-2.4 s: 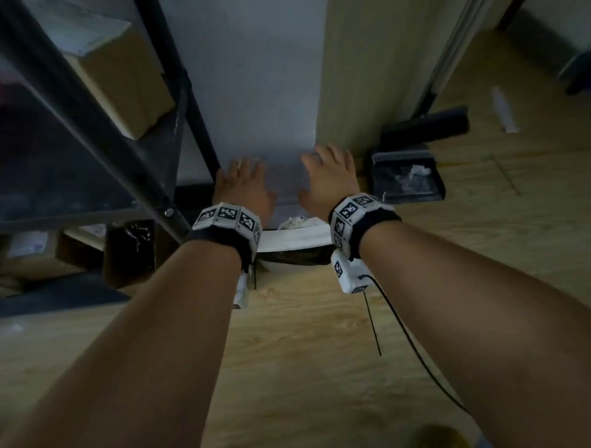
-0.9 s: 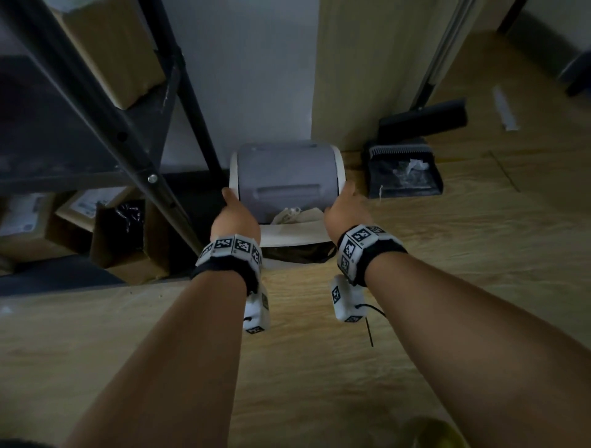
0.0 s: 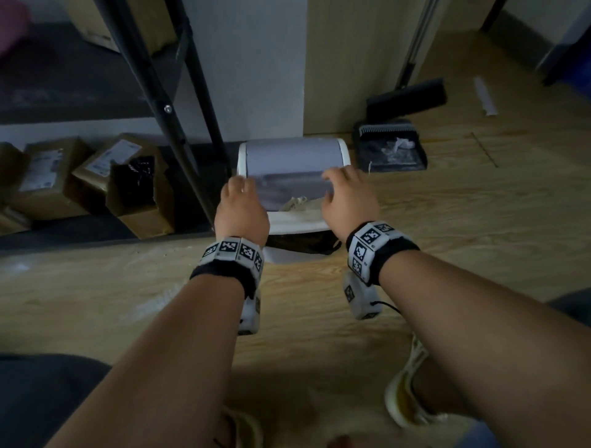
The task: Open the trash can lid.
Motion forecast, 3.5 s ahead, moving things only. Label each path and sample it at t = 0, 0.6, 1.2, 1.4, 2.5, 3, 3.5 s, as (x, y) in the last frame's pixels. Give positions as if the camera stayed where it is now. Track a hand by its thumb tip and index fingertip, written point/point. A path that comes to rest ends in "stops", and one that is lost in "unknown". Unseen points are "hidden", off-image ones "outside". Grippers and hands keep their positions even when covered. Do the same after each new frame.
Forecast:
gray and white swing lid: (294, 181) (294, 179) (295, 176) (295, 174) (292, 176) (292, 153) (381, 143)
left hand: (252, 204)/(249, 178) (270, 227)/(278, 197) (277, 226)/(286, 196) (274, 225)/(285, 196) (250, 207)/(245, 211) (247, 187)/(240, 185) (330, 156)/(309, 146)
right hand: (332, 192)/(328, 176) (301, 207)/(295, 200) (303, 209)/(307, 219) (308, 216)/(306, 219) (340, 195)/(340, 192) (339, 175)/(341, 180) (432, 161)/(427, 169)

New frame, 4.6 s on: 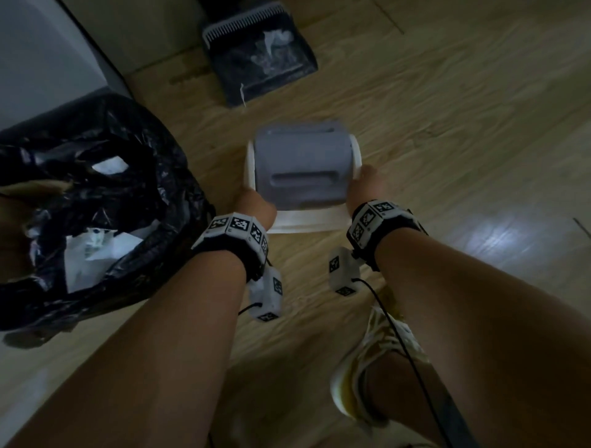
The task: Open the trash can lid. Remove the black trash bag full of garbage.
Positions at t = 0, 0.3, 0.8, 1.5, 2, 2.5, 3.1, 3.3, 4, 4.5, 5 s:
gray and white swing lid: (303, 176) (301, 182) (266, 236) stops
black trash bag: (92, 212) (92, 212) (92, 212) (111, 199) (122, 192) (109, 194) (79, 196) (80, 191) (81, 185) (90, 185) (111, 210)
white trash can body: hidden hidden hidden outside outside outside outside outside outside outside (32, 438)
left hand: (266, 205)/(252, 197) (278, 206)/(261, 185) (211, 172)/(208, 139) (31, 329)/(47, 291) (52, 310)/(66, 310) (55, 318)/(68, 299) (30, 316)/(35, 307) outside outside outside outside
right hand: (360, 179)/(360, 174) (346, 186)/(354, 171) (312, 156)/(311, 128) (180, 239)/(190, 204) (170, 255)/(191, 235) (173, 242)/(172, 260) (37, 197)/(54, 195) (41, 279)/(3, 195) (42, 275)/(52, 266) (103, 276)/(109, 276) (104, 235)/(97, 233)

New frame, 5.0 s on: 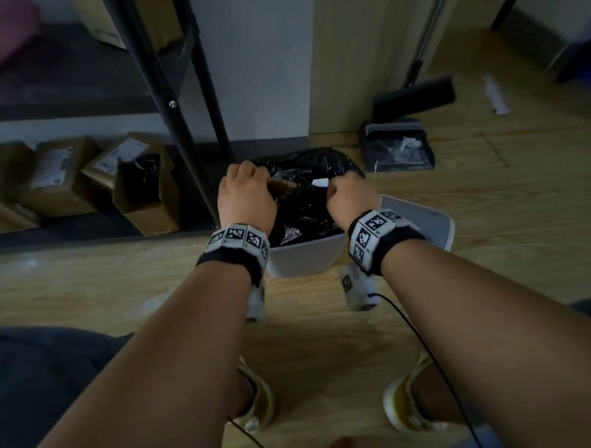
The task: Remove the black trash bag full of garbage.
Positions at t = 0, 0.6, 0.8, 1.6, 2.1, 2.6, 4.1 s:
black trash bag: (302, 196) (298, 200) (299, 201) (308, 199) (302, 198) (306, 197) (309, 184)
left hand: (260, 190)/(264, 182) (244, 173)/(237, 172) (244, 174)/(241, 180) (270, 170)/(277, 170) (239, 209)/(238, 225) (249, 173)/(240, 171) (284, 93)/(279, 101)
right hand: (339, 195)/(328, 195) (346, 156)/(349, 159) (344, 160)/(346, 164) (346, 153)/(342, 161) (365, 198)/(364, 205) (371, 180)/(371, 185) (350, 71)/(346, 73)

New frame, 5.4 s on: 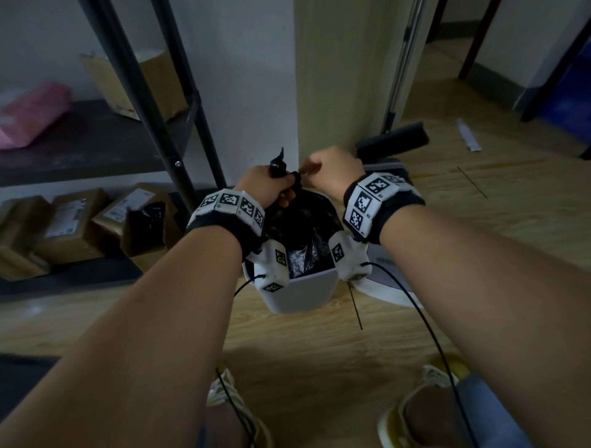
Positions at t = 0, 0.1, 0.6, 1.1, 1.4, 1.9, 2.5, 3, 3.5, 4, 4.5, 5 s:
black trash bag: (303, 226) (302, 227) (302, 227) (301, 231) (294, 231) (294, 230) (293, 234) (286, 239) (287, 240) (289, 239) (287, 239) (284, 240)
left hand: (293, 174)/(295, 182) (295, 176)/(297, 184) (282, 180)/(294, 185) (285, 202)/(289, 195) (284, 198)/(284, 193) (285, 190)/(282, 187) (256, 197)/(256, 201) (258, 217)/(252, 212) (258, 217)/(257, 213) (258, 216)/(254, 220) (249, 223)/(248, 230) (248, 222)/(250, 230)
right hand: (303, 175)/(296, 171) (303, 177)/(298, 176) (310, 193)/(312, 197) (322, 189)/(307, 183) (302, 192)/(291, 196) (299, 194)/(293, 197) (334, 197)/(335, 192) (318, 205)/(312, 184) (311, 221)/(309, 219) (321, 201)/(325, 204) (330, 200)/(325, 195) (302, 228)/(302, 230)

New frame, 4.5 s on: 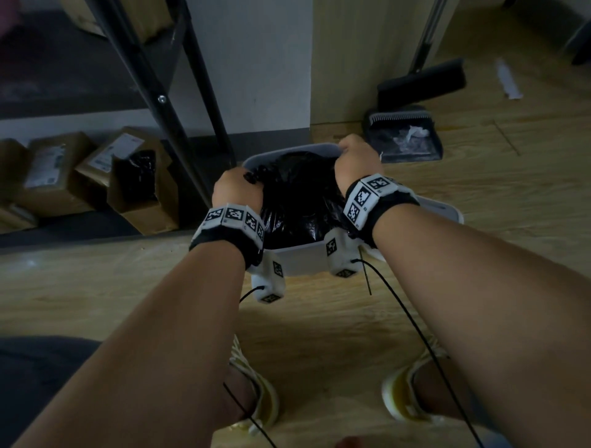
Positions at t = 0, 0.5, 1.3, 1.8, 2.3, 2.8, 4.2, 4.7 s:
left hand: (253, 179)/(252, 187) (252, 177)/(254, 187) (252, 169)/(252, 181) (247, 179)/(243, 184) (274, 152)/(276, 159) (279, 145)/(282, 152) (263, 159)/(269, 168) (310, 201)/(298, 158)
right hand: (351, 153)/(344, 147) (315, 186)/(314, 188) (357, 145)/(354, 162) (368, 170)/(369, 166) (323, 173)/(317, 175) (316, 174)/(311, 175) (321, 158)/(326, 164) (318, 169)/(315, 164)

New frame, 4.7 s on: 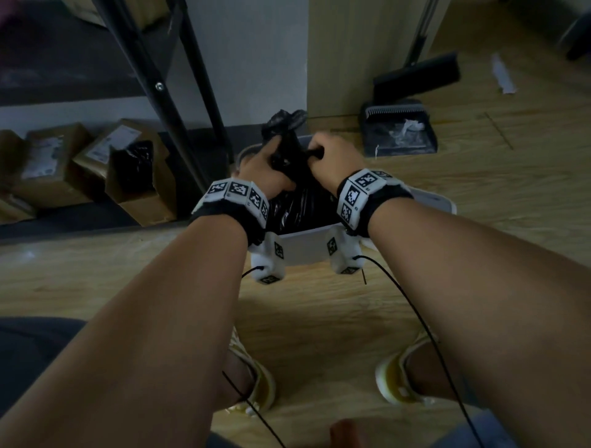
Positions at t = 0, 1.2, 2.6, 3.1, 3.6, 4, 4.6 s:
left hand: (304, 188)/(293, 147) (237, 111)/(247, 120) (291, 147)/(285, 150) (270, 136)/(271, 144) (262, 144)/(254, 139) (298, 148)/(298, 152) (290, 161)/(283, 168)
right hand: (313, 157)/(310, 153) (359, 102)/(353, 101) (309, 136)/(308, 143) (311, 146)/(314, 151) (324, 134)/(319, 141) (294, 136)/(304, 140) (309, 110)/(322, 145)

